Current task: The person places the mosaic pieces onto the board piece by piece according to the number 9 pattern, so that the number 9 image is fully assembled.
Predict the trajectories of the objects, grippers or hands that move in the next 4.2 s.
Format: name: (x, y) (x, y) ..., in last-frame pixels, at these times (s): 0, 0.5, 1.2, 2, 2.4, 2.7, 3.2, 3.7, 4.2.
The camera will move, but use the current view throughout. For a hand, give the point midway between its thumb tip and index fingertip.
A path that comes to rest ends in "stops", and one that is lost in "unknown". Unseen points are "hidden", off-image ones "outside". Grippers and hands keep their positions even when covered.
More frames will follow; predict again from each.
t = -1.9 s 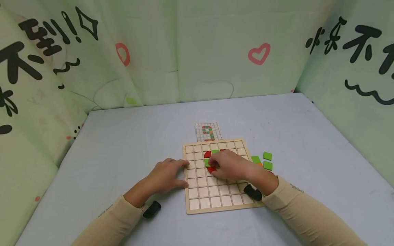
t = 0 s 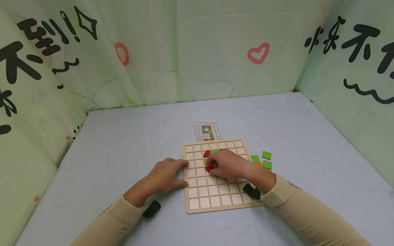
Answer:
right hand: (214, 169) (215, 166) (230, 151) (265, 147) (268, 149) (267, 151) stops

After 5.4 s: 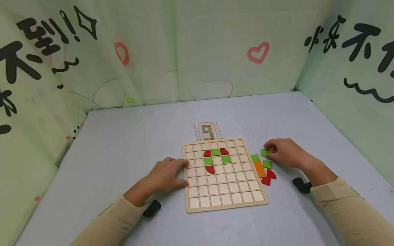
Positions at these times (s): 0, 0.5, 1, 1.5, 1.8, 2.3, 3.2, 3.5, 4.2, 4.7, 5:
green square mosaic tile: (265, 152) (264, 151) (260, 149) (251, 148) (245, 149) (236, 154) (228, 159) (226, 161) (222, 165) (221, 167) (221, 169)
right hand: (269, 151) (268, 151) (263, 148) (255, 147) (250, 148) (242, 152) (233, 158) (231, 160) (228, 164) (226, 166) (226, 167)

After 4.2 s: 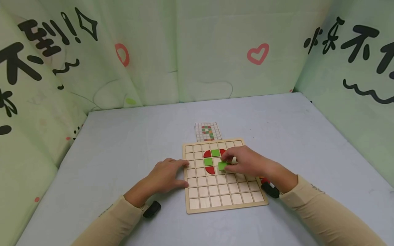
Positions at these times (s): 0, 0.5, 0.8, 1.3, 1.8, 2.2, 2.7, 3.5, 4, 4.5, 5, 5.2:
right hand: (228, 164) (226, 166) (226, 168) (226, 169) (225, 169) (225, 168) (225, 168) (225, 167) (229, 157) (243, 148) (258, 145) (261, 145)

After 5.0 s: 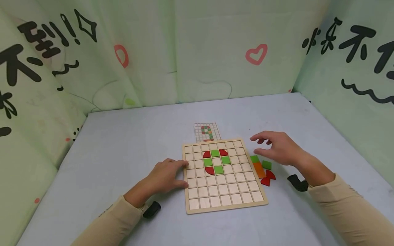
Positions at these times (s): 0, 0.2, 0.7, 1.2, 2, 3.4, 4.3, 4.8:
green square mosaic tile: (254, 159) (254, 159) (254, 159) (254, 159) (254, 159) (253, 155) (247, 153) (242, 155)
right hand: (257, 145) (260, 145) (261, 148) (258, 153) (257, 155) (257, 153) (252, 152) (247, 153)

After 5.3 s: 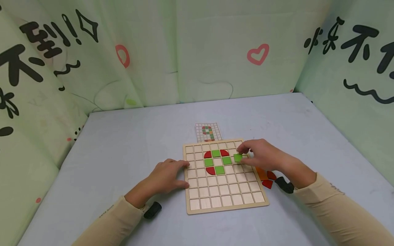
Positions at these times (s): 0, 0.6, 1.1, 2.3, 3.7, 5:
green square mosaic tile: (238, 158) (233, 161) (230, 164) (229, 169) stops
right hand: (243, 156) (237, 159) (235, 163) (233, 167) (240, 156) (264, 156)

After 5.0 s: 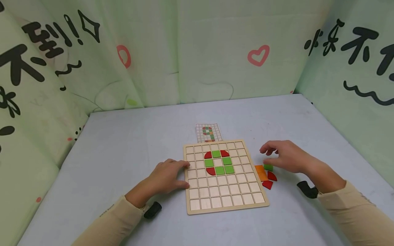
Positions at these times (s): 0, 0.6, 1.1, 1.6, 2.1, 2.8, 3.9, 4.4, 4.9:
green square mosaic tile: (268, 167) (268, 166) (267, 166) (264, 162) (263, 162) (263, 160) (261, 158) (256, 158) (251, 157)
right hand: (265, 157) (269, 161) (269, 163) (267, 162) (267, 160) (266, 159) (266, 156) (260, 157) (255, 156)

